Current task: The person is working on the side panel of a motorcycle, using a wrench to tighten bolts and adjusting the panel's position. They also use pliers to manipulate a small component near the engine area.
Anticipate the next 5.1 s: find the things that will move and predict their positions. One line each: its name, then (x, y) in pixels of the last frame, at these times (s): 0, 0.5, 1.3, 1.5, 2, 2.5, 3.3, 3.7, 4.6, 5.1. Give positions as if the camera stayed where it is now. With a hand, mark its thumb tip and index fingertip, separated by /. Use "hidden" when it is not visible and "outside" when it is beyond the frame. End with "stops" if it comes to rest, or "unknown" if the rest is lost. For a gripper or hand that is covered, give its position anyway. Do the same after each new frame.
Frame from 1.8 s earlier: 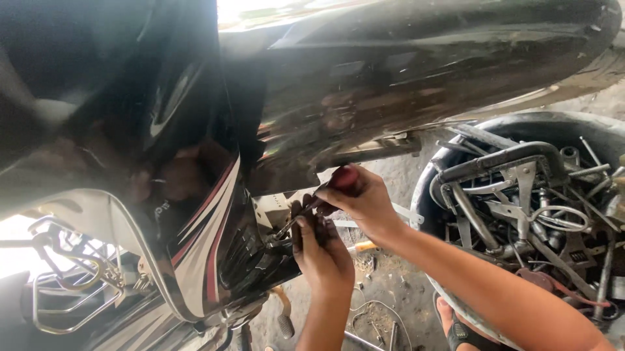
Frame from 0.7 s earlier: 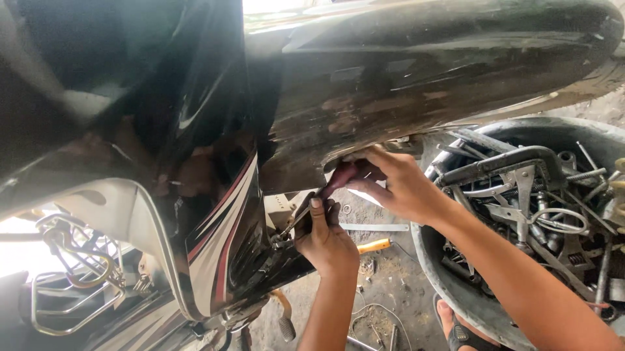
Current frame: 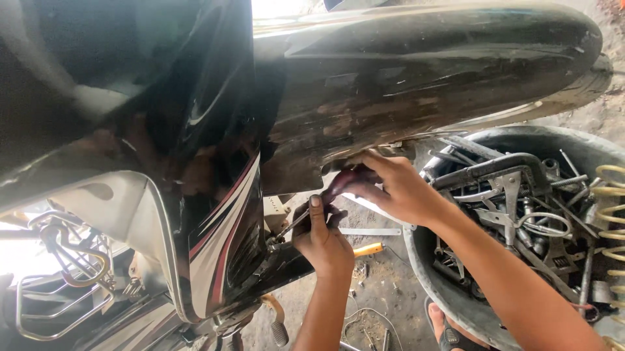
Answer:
red-handled screwdriver: (322, 201) (328, 205) (327, 200) (328, 200) (329, 203) (325, 203) (332, 198) (369, 173) (404, 286) outside
left hand: (314, 205)/(315, 208) (322, 213)/(324, 209) (310, 215)/(317, 210) (306, 217)/(319, 210) (307, 222)/(315, 215) (314, 238)/(325, 223) (289, 317)/(302, 315) (342, 282)/(341, 278) (361, 312)/(361, 301) outside/(199, 350)
right hand: (340, 185)/(341, 174) (345, 186)/(350, 187) (350, 186)/(353, 191) (358, 188)/(354, 166) (354, 183)/(358, 183) (345, 192)/(344, 184) (354, 163)/(348, 169) (404, 137)/(406, 154) (412, 307)/(401, 304) outside

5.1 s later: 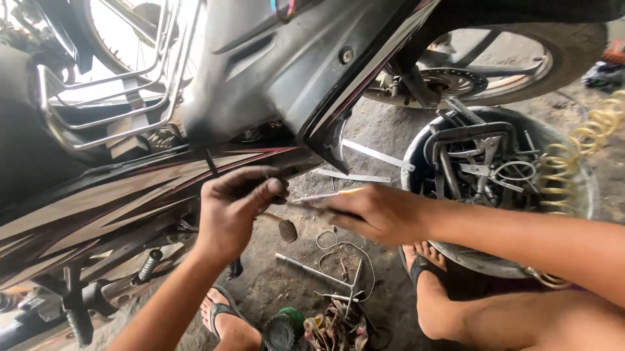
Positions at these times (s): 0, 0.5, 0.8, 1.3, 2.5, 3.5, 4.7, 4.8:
red-handled screwdriver: (327, 208) (258, 209) (261, 213) (256, 230) (257, 157) (229, 171) (236, 164) (235, 165)
left hand: (286, 183)/(283, 172) (216, 171)/(219, 162) (237, 184)/(240, 170) (262, 171)/(259, 157) (263, 159)/(257, 136) (215, 200)/(203, 171) (228, 186)/(223, 161) (228, 182)/(221, 169)
right hand: (330, 220)/(321, 219) (252, 212)/(251, 220) (261, 214)/(260, 232) (257, 211)/(247, 217) (268, 177)/(261, 173) (278, 146)/(265, 140) (282, 142)/(277, 135) (283, 142)/(277, 134)

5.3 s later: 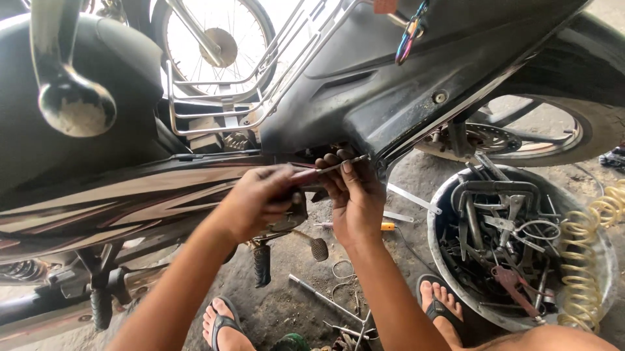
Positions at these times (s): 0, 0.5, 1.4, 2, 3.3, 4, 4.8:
red-handled screwdriver: (314, 173) (321, 175) (327, 172) (332, 176) (350, 217) (361, 263) (370, 302)
metal T-handle socket wrench: (331, 303) (331, 303) (331, 303) (331, 303) (331, 303) (331, 303) (307, 275)
left hand: (292, 170)/(304, 170) (314, 193)/(316, 169) (320, 184)/(321, 165) (323, 172)/(321, 189) (340, 231)/(340, 216) (310, 312)/(310, 300) (300, 282)/(301, 278)
right hand: (350, 165)/(346, 154) (356, 168)/(352, 157) (415, 153)/(425, 137) (409, 153)/(416, 141) (382, 191)/(377, 193) (349, 251)/(350, 246) (306, 276)/(306, 281)

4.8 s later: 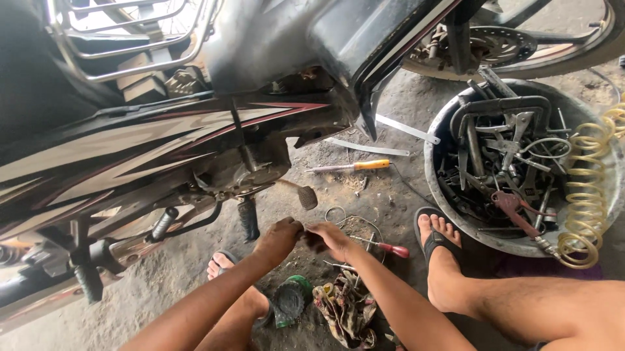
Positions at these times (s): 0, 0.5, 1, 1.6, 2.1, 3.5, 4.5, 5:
metal T-handle socket wrench: (305, 228) (327, 248) (320, 250) (300, 287) (303, 283) (307, 286) (307, 257) (304, 252)
left hand: (300, 236)/(301, 232) (303, 244)/(304, 239) (255, 226)/(260, 226) (261, 256)/(258, 253) (263, 259)/(257, 252) (280, 242)/(279, 244) (289, 205)/(290, 209) (280, 199)/(284, 204)
right hand: (306, 229)/(307, 234) (338, 252)/(339, 237) (334, 266)/(334, 254) (298, 308)/(308, 307) (355, 208)/(359, 204) (286, 264)/(296, 255) (303, 265)/(300, 258) (301, 261)/(296, 253)

